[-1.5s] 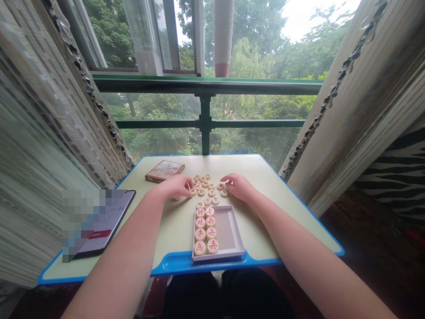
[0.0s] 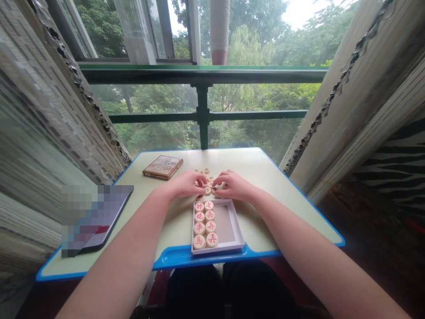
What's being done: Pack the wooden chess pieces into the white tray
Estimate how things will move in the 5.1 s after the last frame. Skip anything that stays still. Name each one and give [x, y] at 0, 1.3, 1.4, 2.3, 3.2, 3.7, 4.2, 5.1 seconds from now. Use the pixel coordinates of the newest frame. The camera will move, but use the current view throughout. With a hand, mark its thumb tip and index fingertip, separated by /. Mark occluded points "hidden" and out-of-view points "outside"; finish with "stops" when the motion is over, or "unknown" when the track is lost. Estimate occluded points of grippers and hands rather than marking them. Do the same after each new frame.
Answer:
left hand: [207, 191]/[207, 187] [210, 193]/[208, 191] [208, 190]/[207, 189] [200, 180]/[203, 180] [191, 174]/[202, 172] [192, 175]/[202, 173] [198, 178]/[208, 177] [209, 174]/[212, 174]
right hand: [215, 192]/[212, 187] [215, 188]/[211, 188] [218, 187]/[210, 186] [226, 182]/[220, 179] [218, 180]/[213, 180] [218, 180]/[213, 181] [215, 181]/[209, 180] [215, 179]/[215, 177]

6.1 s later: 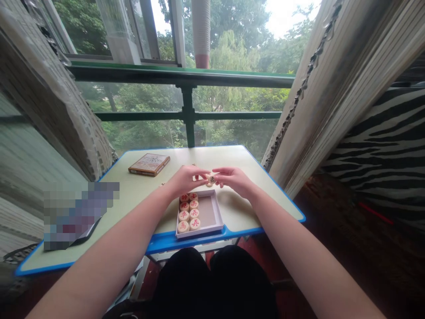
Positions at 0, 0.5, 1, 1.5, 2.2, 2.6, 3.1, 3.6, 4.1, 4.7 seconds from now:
round wooden chess piece with black character: [211, 180] [210, 180] [209, 192] [211, 196] stops
left hand: [208, 181]/[211, 175] [209, 184]/[209, 181] [211, 194]/[210, 190] [211, 197]/[210, 195] [212, 199]/[211, 197] [198, 162]/[195, 164] [187, 157]/[186, 156] [173, 160]/[175, 160] [180, 173]/[183, 171] [179, 174]/[183, 173]
right hand: [214, 178]/[211, 172] [214, 179]/[212, 176] [212, 193]/[210, 189] [213, 192]/[211, 192] [214, 181]/[213, 183] [220, 172]/[217, 171] [211, 175]/[208, 174] [192, 162]/[188, 162] [192, 172]/[188, 174] [196, 171]/[192, 173]

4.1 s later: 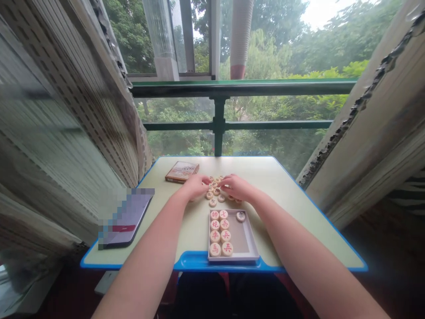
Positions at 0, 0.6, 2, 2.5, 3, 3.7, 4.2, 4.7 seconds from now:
round wooden chess piece with black character: hidden hidden [218, 182] [222, 177] [220, 172] [219, 171] [225, 175] [242, 209]
left hand: [210, 187]/[212, 185] [208, 189]/[211, 187] [208, 182]/[216, 181] [221, 178]/[221, 173] [221, 175]/[217, 170] [219, 175]/[219, 168] [225, 179]/[225, 175] [245, 223]/[243, 214]
right hand: [222, 188]/[217, 189] [225, 187]/[222, 189] [222, 189]/[220, 184] [222, 179]/[223, 174] [220, 177]/[220, 171] [222, 174]/[221, 171] [227, 179]/[225, 174] [247, 219]/[243, 213]

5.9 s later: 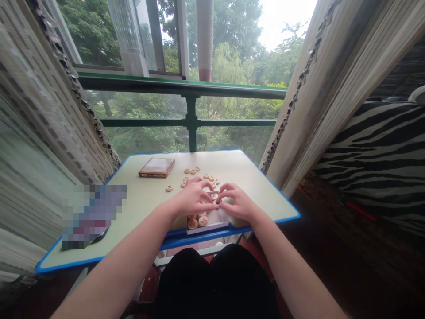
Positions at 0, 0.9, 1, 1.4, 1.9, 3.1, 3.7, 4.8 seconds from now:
round wooden chess piece with black character: hidden hidden hidden hidden hidden hidden [195, 169] [205, 166]
left hand: [216, 208]/[214, 208] [195, 180]/[201, 181] [194, 179]/[201, 177] [187, 172]/[195, 168] [191, 166]/[196, 162] [188, 172]/[191, 173] [195, 170]/[196, 165] [204, 169]/[204, 163]
right hand: [220, 204]/[216, 204] [221, 193]/[217, 192] [219, 191]/[214, 188] [209, 167]/[206, 166] [214, 170]/[214, 171] [210, 174]/[206, 175] [209, 172]/[206, 171] [207, 169]/[206, 166]

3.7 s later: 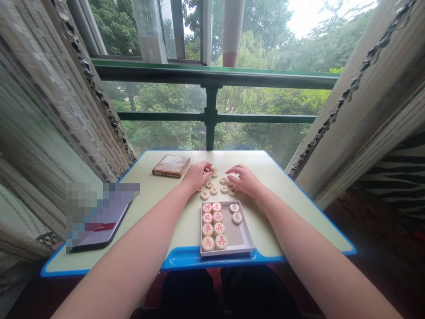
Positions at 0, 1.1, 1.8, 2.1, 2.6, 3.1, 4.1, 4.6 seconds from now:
round wooden chess piece with black character: [211, 171] [224, 169] [227, 176] [226, 177] [230, 182] [233, 193] [235, 205] [234, 206]
left hand: [211, 172]/[212, 167] [223, 173]/[222, 166] [228, 180]/[226, 172] [227, 181]/[227, 172] [231, 188]/[230, 181] [236, 201]/[233, 192] [235, 211]/[233, 204] [235, 210]/[233, 204]
right hand: [228, 176]/[224, 174] [226, 173]/[225, 169] [229, 179]/[229, 176] [231, 181]/[228, 176] [233, 187]/[231, 181] [237, 198]/[234, 192] [236, 211]/[234, 202] [236, 210]/[235, 203]

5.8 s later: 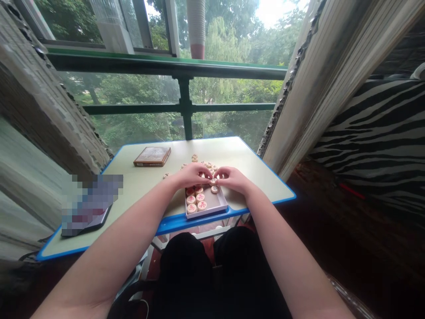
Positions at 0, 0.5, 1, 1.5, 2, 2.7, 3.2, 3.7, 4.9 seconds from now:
round wooden chess piece with black character: hidden hidden hidden hidden [180, 157] [180, 157] [180, 157] [190, 157] [191, 149]
left hand: [213, 182]/[213, 178] [206, 171]/[209, 169] [189, 155]/[193, 150] [182, 152]/[186, 147] [174, 153]/[181, 149] [178, 169]/[181, 165] [186, 163]/[189, 163] [192, 164]/[195, 164] [195, 159]/[195, 156]
right hand: [214, 181]/[214, 178] [217, 180]/[214, 178] [215, 170]/[211, 169] [198, 151]/[195, 152] [201, 156]/[199, 158] [201, 162]/[199, 163] [204, 160]/[200, 162] [209, 156]/[204, 160] [198, 159]/[195, 157]

